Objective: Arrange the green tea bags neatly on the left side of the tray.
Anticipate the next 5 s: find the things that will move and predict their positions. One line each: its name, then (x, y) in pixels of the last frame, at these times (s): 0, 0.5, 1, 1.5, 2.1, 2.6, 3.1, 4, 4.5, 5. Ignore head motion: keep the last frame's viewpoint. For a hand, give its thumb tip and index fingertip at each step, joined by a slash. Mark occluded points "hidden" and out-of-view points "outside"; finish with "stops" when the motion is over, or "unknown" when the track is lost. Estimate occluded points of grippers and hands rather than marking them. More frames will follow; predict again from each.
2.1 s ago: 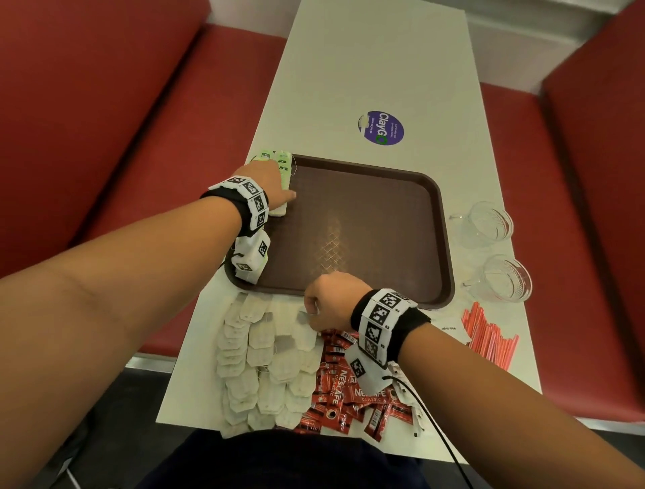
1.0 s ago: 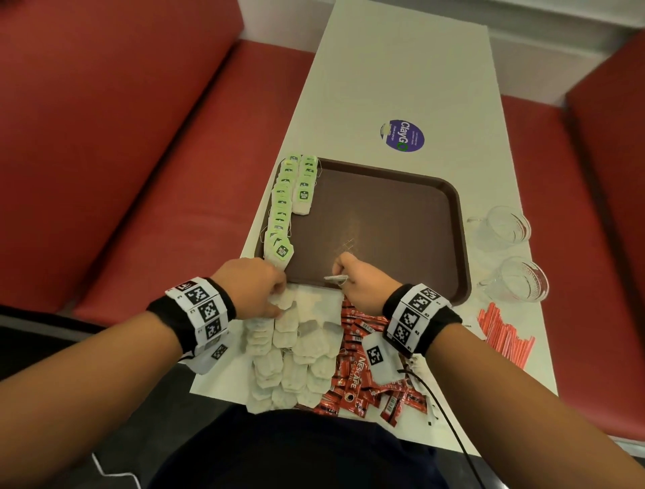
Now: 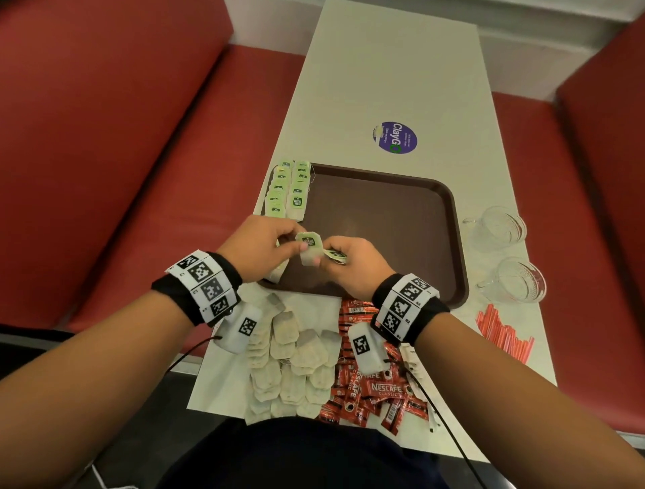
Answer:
green-tagged tea bag: (336, 256) (341, 262) (345, 256) (339, 249) (333, 239) (292, 227) (297, 224) (294, 219) stops
green-tagged tea bag: (309, 247) (296, 212) (297, 218) (299, 222) hidden hidden hidden hidden hidden hidden
green-tagged tea bag: hidden hidden hidden (330, 344) (330, 344) (330, 344) (330, 344) (334, 310) (353, 307) (358, 293)
green-tagged tea bag: hidden hidden hidden hidden hidden (310, 347) (310, 347) (323, 332) (327, 328) (330, 306)
left hand: (305, 247)/(307, 249) (292, 210)/(292, 197) (312, 203)/(292, 185) (341, 195)/(325, 200) (327, 230)/(327, 230) (287, 216)/(287, 211) (309, 207)/(292, 196) (312, 332)/(321, 321) (321, 342)/(327, 319) (323, 298)/(318, 301)
right hand: (313, 257)/(317, 261) (339, 245)/(336, 264) (351, 247)/(347, 261) (339, 245)/(342, 244) (329, 255)/(340, 233) (320, 323)/(322, 306) (330, 341)/(331, 320) (343, 311)/(344, 304) (360, 309)/(359, 305) (367, 284)/(357, 285)

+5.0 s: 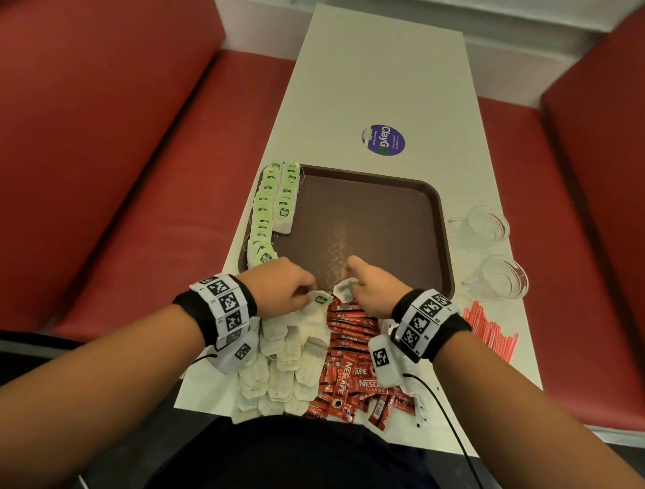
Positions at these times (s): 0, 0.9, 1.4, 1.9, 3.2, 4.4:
green-tagged tea bag: (345, 289) (343, 257) (336, 253) (335, 223) (324, 250) (287, 232)
green-tagged tea bag: (317, 303) (304, 259) (300, 225) (316, 232) (283, 232) hidden
left hand: (311, 296)/(306, 299) (299, 254)/(302, 255) (289, 222)/(290, 221) (308, 241)/(309, 232) (293, 220)/(273, 211) (287, 233)/(284, 230)
right hand: (354, 282)/(344, 282) (345, 256)/(340, 269) (339, 241)/(334, 252) (316, 239)/(315, 237) (326, 244)/(323, 245) (315, 257)/(322, 246)

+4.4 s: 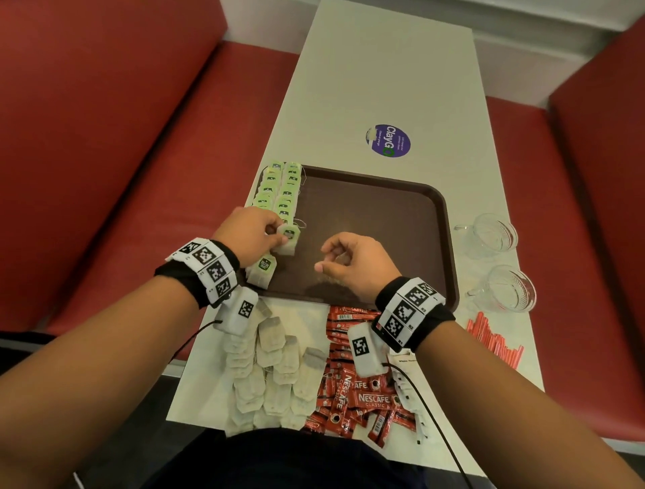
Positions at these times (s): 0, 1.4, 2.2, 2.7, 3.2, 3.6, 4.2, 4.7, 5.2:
green-tagged tea bag: hidden (272, 337) (285, 301) (302, 282) (290, 236) (284, 250) (286, 248) (279, 247) (279, 247)
green-tagged tea bag: hidden (311, 354) (318, 308) (320, 282) (328, 260) (335, 255) (328, 260) (324, 258) (319, 262)
left hand: (287, 239)/(284, 236) (275, 354)/(272, 327) (283, 289)/(285, 293) (303, 275)/(305, 279) (283, 231)/(286, 231) (281, 242)/(279, 237) (294, 250)/(274, 233) (283, 265)/(257, 248) (273, 259)/(247, 241)
right hand: (316, 265)/(323, 255) (311, 356)/(310, 347) (324, 312)/(310, 302) (293, 290)/(309, 283) (303, 278)/(320, 254) (329, 263)/(333, 253) (330, 266)/(332, 265) (321, 262)/(323, 263) (309, 266)/(315, 266)

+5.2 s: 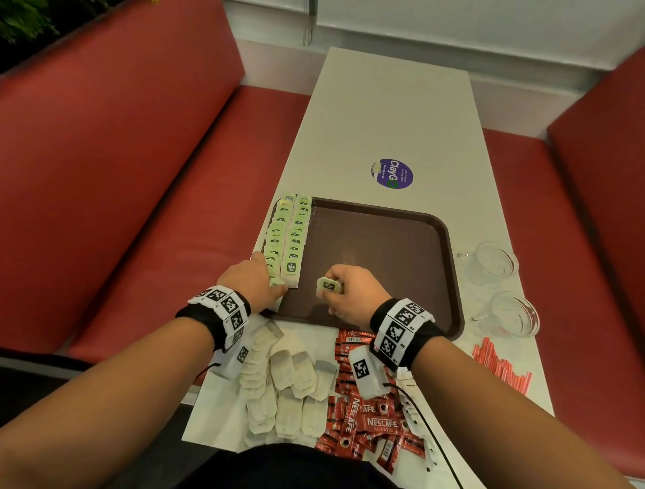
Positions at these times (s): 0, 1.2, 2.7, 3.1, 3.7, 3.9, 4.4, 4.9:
green-tagged tea bag: (329, 287) (297, 287) (291, 281) (291, 281) (291, 281) hidden hidden hidden
green-tagged tea bag: (324, 378) (324, 378) (339, 333) (345, 323) (343, 321) (337, 307) (334, 298) (336, 304)
green-tagged tea bag: (303, 371) (303, 371) (307, 377) (308, 373) (320, 330) (314, 306) (291, 295) (295, 295)
left hand: (285, 284)/(261, 268) (307, 272)/(289, 259) (308, 389)/(307, 359) (299, 385)/(317, 357) (320, 336)/(320, 331) (320, 312)/(322, 309) (291, 288)/(291, 284) (308, 278)/(288, 268)
right hand: (319, 291)/(324, 291) (317, 372)/(326, 348) (346, 331)/(344, 332) (353, 323)/(348, 322) (333, 338)/(329, 325) (316, 320)/(325, 316) (323, 304)/(325, 298) (335, 298)/(335, 306)

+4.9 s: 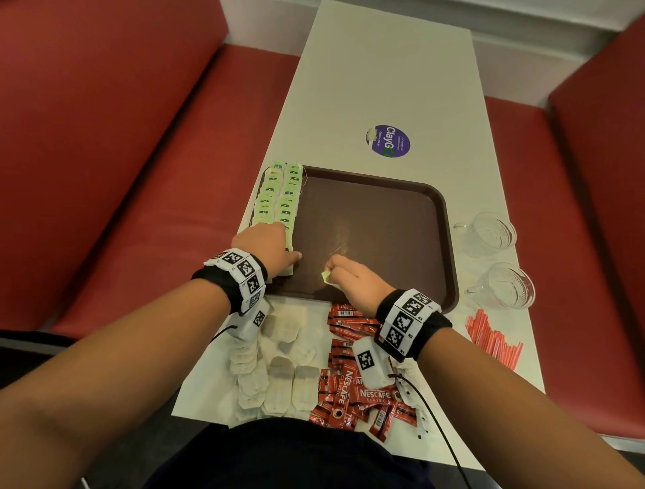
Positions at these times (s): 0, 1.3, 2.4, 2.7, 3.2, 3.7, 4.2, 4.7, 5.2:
green-tagged tea bag: (329, 277) (282, 269) (279, 267) (279, 267) (279, 267) (279, 267) hidden hidden hidden
green-tagged tea bag: hidden hidden (252, 311) (265, 312) (272, 314) (307, 309) (291, 273) (280, 274) (278, 272)
green-tagged tea bag: hidden (286, 326) (297, 311) (311, 302) (328, 301) (326, 307) (338, 288) (321, 264) (304, 272)
left hand: (299, 251)/(278, 241) (278, 256)/(277, 255) (236, 318)/(259, 306) (255, 311)/(264, 309) (274, 317)/(277, 308) (304, 308)/(311, 308) (284, 270)/(285, 270) (272, 268)/(267, 265) (296, 259)/(279, 248)
right hand: (328, 271)/(327, 279) (295, 322)/(300, 308) (296, 320)/(302, 317) (307, 307)/(316, 310) (327, 306)/(338, 309) (304, 314)/(308, 309) (321, 291)/(320, 286) (318, 266)/(318, 271) (300, 273)/(302, 276)

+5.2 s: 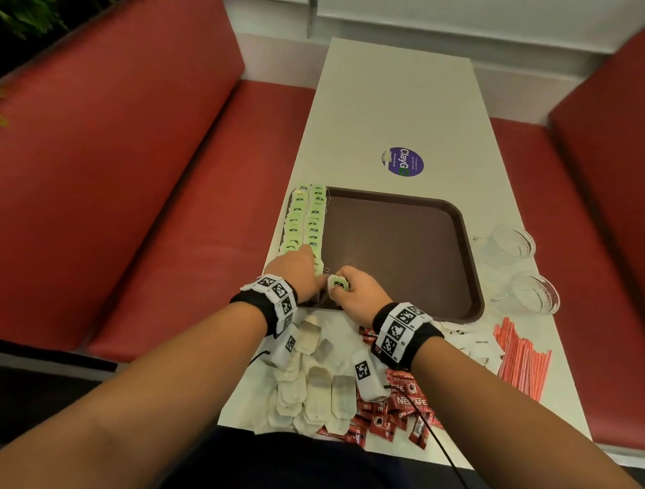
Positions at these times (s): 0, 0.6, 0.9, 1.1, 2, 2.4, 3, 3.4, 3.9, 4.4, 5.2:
green-tagged tea bag: (338, 284) (295, 280) (290, 283) (290, 280) (290, 278) (290, 278) (290, 278) hidden hidden hidden hidden
green-tagged tea bag: hidden (284, 336) (284, 336) (284, 336) (284, 336) (283, 338) (305, 310) (342, 286) (344, 229) (334, 198) (345, 204)
green-tagged tea bag: hidden (308, 336) (308, 336) (308, 336) (308, 336) (308, 338) (334, 306) (358, 286) (380, 249) (375, 235) (370, 221)
left hand: (328, 273)/(311, 263) (291, 282)/(278, 288) (296, 289)/(280, 272) (293, 294)/(280, 268) (292, 310)/(294, 301) (277, 349)/(292, 329) (299, 309)/(301, 308) (336, 283)/(340, 283) (339, 232)/(334, 239) (332, 200)/(319, 191) (371, 186)/(363, 196)
right hand: (333, 286)/(335, 288) (311, 282)/(322, 272) (309, 292)/(320, 271) (309, 288)/(318, 269) (313, 302)/(314, 285) (307, 354)/(297, 329) (328, 310)/(332, 318) (344, 293)/(345, 293) (371, 252)/(373, 244) (371, 231)/(375, 236) (372, 213)/(369, 215)

